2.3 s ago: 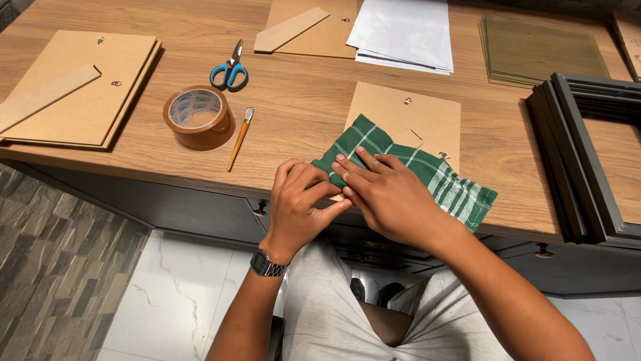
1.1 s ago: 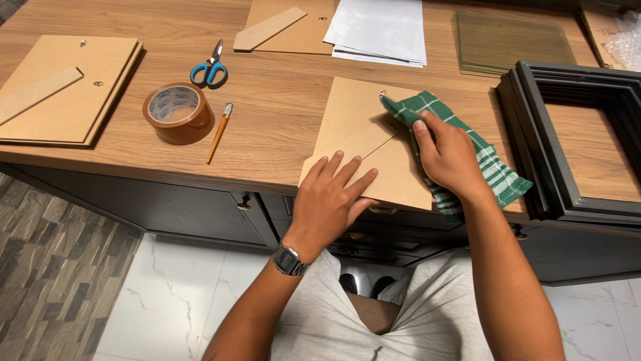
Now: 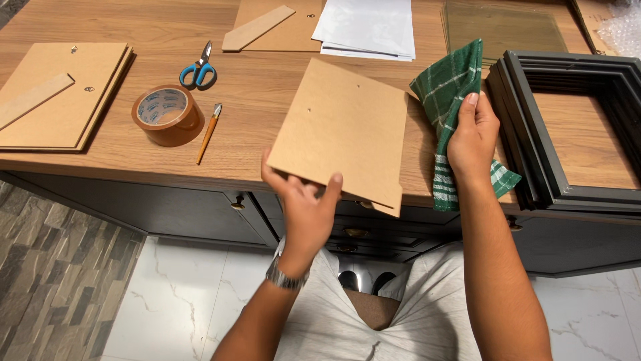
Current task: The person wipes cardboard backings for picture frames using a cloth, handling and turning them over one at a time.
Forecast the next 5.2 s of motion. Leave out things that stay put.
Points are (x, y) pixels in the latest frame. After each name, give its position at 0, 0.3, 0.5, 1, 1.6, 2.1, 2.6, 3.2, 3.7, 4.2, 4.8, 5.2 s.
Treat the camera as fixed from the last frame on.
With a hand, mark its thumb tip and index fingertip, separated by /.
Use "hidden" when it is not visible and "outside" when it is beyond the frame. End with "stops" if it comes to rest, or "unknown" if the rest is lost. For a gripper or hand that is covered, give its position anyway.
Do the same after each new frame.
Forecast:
green checked cloth: (453, 115) (447, 116) (449, 116) (406, 146) (398, 159) (383, 120) (354, 159) (346, 153) (398, 127) (426, 133) (429, 129) (428, 127)
cardboard frame backing with stand: (343, 132) (359, 140) (362, 137) (364, 132) (360, 127) (359, 128) (361, 130) (365, 129) (362, 132) (368, 134) (331, 82) (271, 70)
left hand: (333, 176)/(268, 149) (316, 196)/(293, 170) (318, 193)/(299, 169) (328, 193)/(321, 165) (329, 194)/(321, 167) (328, 193)/(320, 166) (327, 191)/(293, 143) (319, 188)/(307, 187) (328, 189)/(306, 191) (365, 197)/(355, 158) (281, 150)/(292, 126) (240, 138)/(253, 139)
right hand: (474, 95)/(455, 101) (473, 98)/(454, 106) (472, 98)/(451, 108) (363, 161)/(351, 151) (346, 165)/(352, 135) (335, 102)/(351, 79) (302, 158)/(302, 127) (301, 139)/(305, 114) (359, 110)/(366, 87) (411, 96)/(412, 90) (423, 91)/(422, 93) (395, 99)/(395, 96)

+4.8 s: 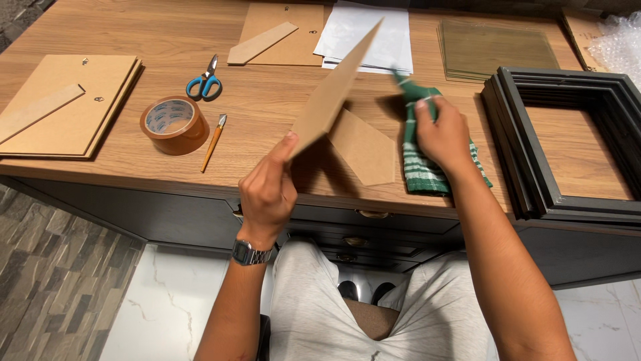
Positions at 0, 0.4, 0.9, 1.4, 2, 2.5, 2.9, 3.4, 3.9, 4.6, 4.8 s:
green checked cloth: (429, 140) (428, 139) (419, 137) (419, 137) (419, 137) (419, 137) (419, 137) (437, 137) (444, 140) stops
cardboard frame backing with stand: (335, 95) (279, 83) (351, 82) (252, 72) (37, 98) (55, 104) stops
cardboard frame backing with stand: (284, 33) (284, 33) (284, 33) (284, 33) (284, 33) (284, 33) (284, 33) (284, 33) (282, 33) (275, 30) (276, 10)
left hand: (286, 159)/(297, 136) (246, 148)/(259, 148) (330, 150)/(317, 138) (226, 155)/(220, 142) (7, 147)/outside (17, 144)/outside (20, 144)/outside (197, 71)/(192, 77) (269, 57)/(253, 40) (264, 48)/(241, 39) (258, 36)/(233, 26)
right hand: (422, 104)/(422, 107) (395, 111)/(396, 109) (403, 113)/(404, 92) (311, 108)/(313, 85) (99, 117)/(105, 97) (114, 120)/(121, 112) (85, 133)/(89, 101) (360, 82)/(363, 75) (372, 97)/(376, 97) stops

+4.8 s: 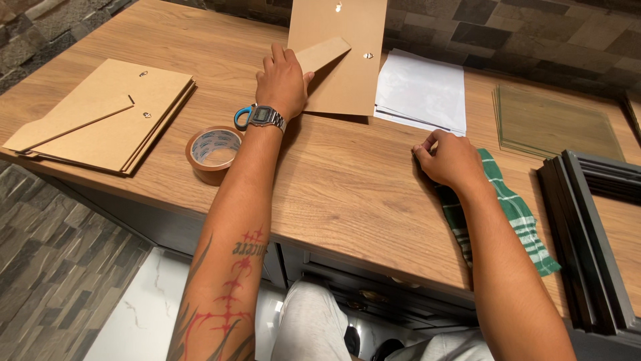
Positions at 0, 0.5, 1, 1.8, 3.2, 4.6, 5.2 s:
green checked cloth: (491, 209) (498, 212) (498, 212) (509, 226) (417, 232) (520, 298) (460, 213)
cardboard frame backing with stand: (335, 52) (384, 82) (372, 187) (411, 213) (414, 212) (420, 223) (417, 217)
left hand: (312, 73)/(290, 60) (333, 121)/(314, 93) (339, 215)/(316, 185) (376, 233)/(363, 186) (353, 219)/(393, 222) (334, 243)/(389, 233) (361, 276)/(382, 249)
right hand: (415, 147)/(424, 154) (412, 142)/(414, 129) (429, 217)/(435, 192) (525, 213)/(524, 204) (349, 234)/(351, 218) (507, 258)/(510, 268) (431, 193)/(436, 172)

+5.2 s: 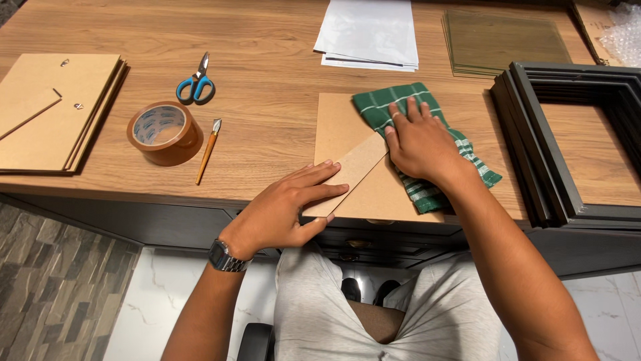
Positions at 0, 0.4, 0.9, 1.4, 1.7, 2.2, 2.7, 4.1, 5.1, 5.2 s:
green checked cloth: (423, 145) (406, 139) (371, 153) (363, 164) (360, 146) (356, 152) (406, 139) (494, 106) (414, 182) (425, 181)
cardboard frame backing with stand: (375, 152) (375, 152) (368, 151) (373, 147) (371, 147) (370, 148) (375, 147) (384, 125) (362, 103) (361, 116)
left hand: (331, 221)/(347, 191) (331, 226)/(340, 197) (340, 217)/(334, 201) (335, 209)/(330, 199) (335, 208)/(329, 199) (336, 206)/(329, 196) (335, 203)/(320, 202) (357, 189)/(369, 160) (321, 157)/(305, 134) (291, 149)/(285, 131)
right hand: (389, 130)/(394, 109) (377, 132)/(375, 121) (334, 166)/(330, 150) (330, 158)/(307, 144) (332, 141)/(316, 124) (322, 143)/(310, 117) (373, 124)/(374, 99) (523, 71)/(502, 62) (425, 116)/(424, 138) (423, 119)/(422, 137)

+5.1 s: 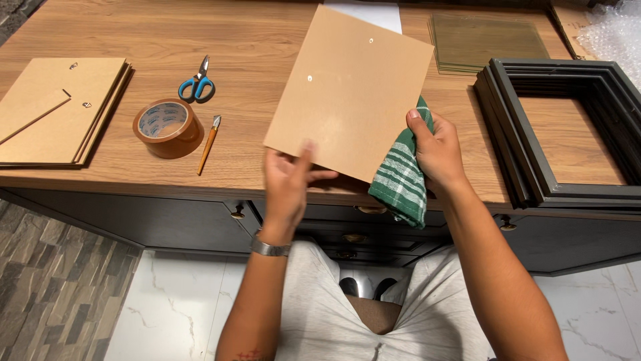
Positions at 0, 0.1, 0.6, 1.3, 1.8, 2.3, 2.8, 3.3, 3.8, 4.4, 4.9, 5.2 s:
green checked cloth: (403, 170) (412, 170) (467, 129) (362, 149) (372, 130) (370, 150) (367, 162) (329, 119) (328, 136) (385, 128) (443, 96) (431, 100)
cardboard frame backing with stand: (351, 95) (350, 108) (350, 133) (355, 138) (357, 140) (354, 138) (355, 138) (356, 139) (355, 138) (356, 136) (352, 125) (322, 70)
left hand: (313, 144)/(298, 125) (285, 139)/(280, 123) (309, 162)/(286, 135) (326, 198)/(298, 156) (325, 197)/(309, 172) (326, 195)/(311, 173) (326, 195)/(311, 173) (324, 194)/(309, 175) (319, 191)/(300, 185) (341, 196)/(331, 175) (344, 181)/(355, 160) (290, 155)/(296, 129)
right hand: (411, 108)/(410, 128) (409, 111)/(409, 128) (501, 93)/(481, 97) (355, 148)/(352, 125) (343, 131)/(361, 101) (344, 152)/(339, 119) (341, 167)/(338, 132) (297, 118)/(308, 90) (302, 142)/(301, 112) (378, 121)/(370, 102) (461, 82)/(458, 77) (436, 88)/(431, 82)

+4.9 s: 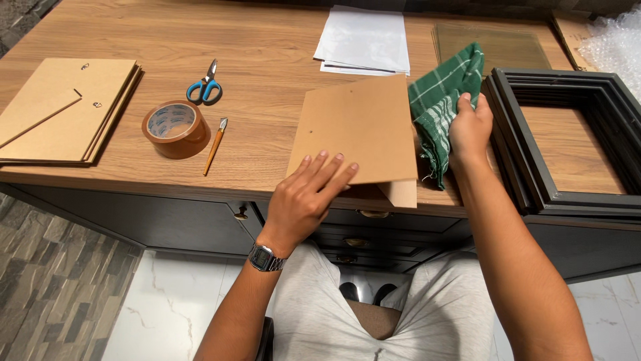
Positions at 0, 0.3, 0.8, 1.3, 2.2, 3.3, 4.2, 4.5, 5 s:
green checked cloth: (444, 105) (432, 109) (394, 134) (400, 140) (400, 140) (405, 150) (398, 134) (374, 128) (362, 150)
cardboard frame backing with stand: (355, 132) (326, 79) (266, 101) (217, 89) (41, 113) (61, 108) stops
left hand: (346, 187)/(357, 166) (293, 161)/(299, 135) (248, 156)/(238, 151) (194, 158)/(179, 158) (25, 156)/(6, 168) (394, 96)/(381, 65) (399, 83)/(398, 79) (347, 67)/(334, 63) (305, 128)/(299, 124)
right hand: (461, 93)/(459, 87) (437, 98)/(432, 91) (375, 136)/(381, 114) (277, 135)/(278, 120) (94, 129)/(101, 135) (417, 137)/(441, 141) (401, 166)/(398, 136) (411, 174)/(398, 147) (411, 141)/(415, 124)

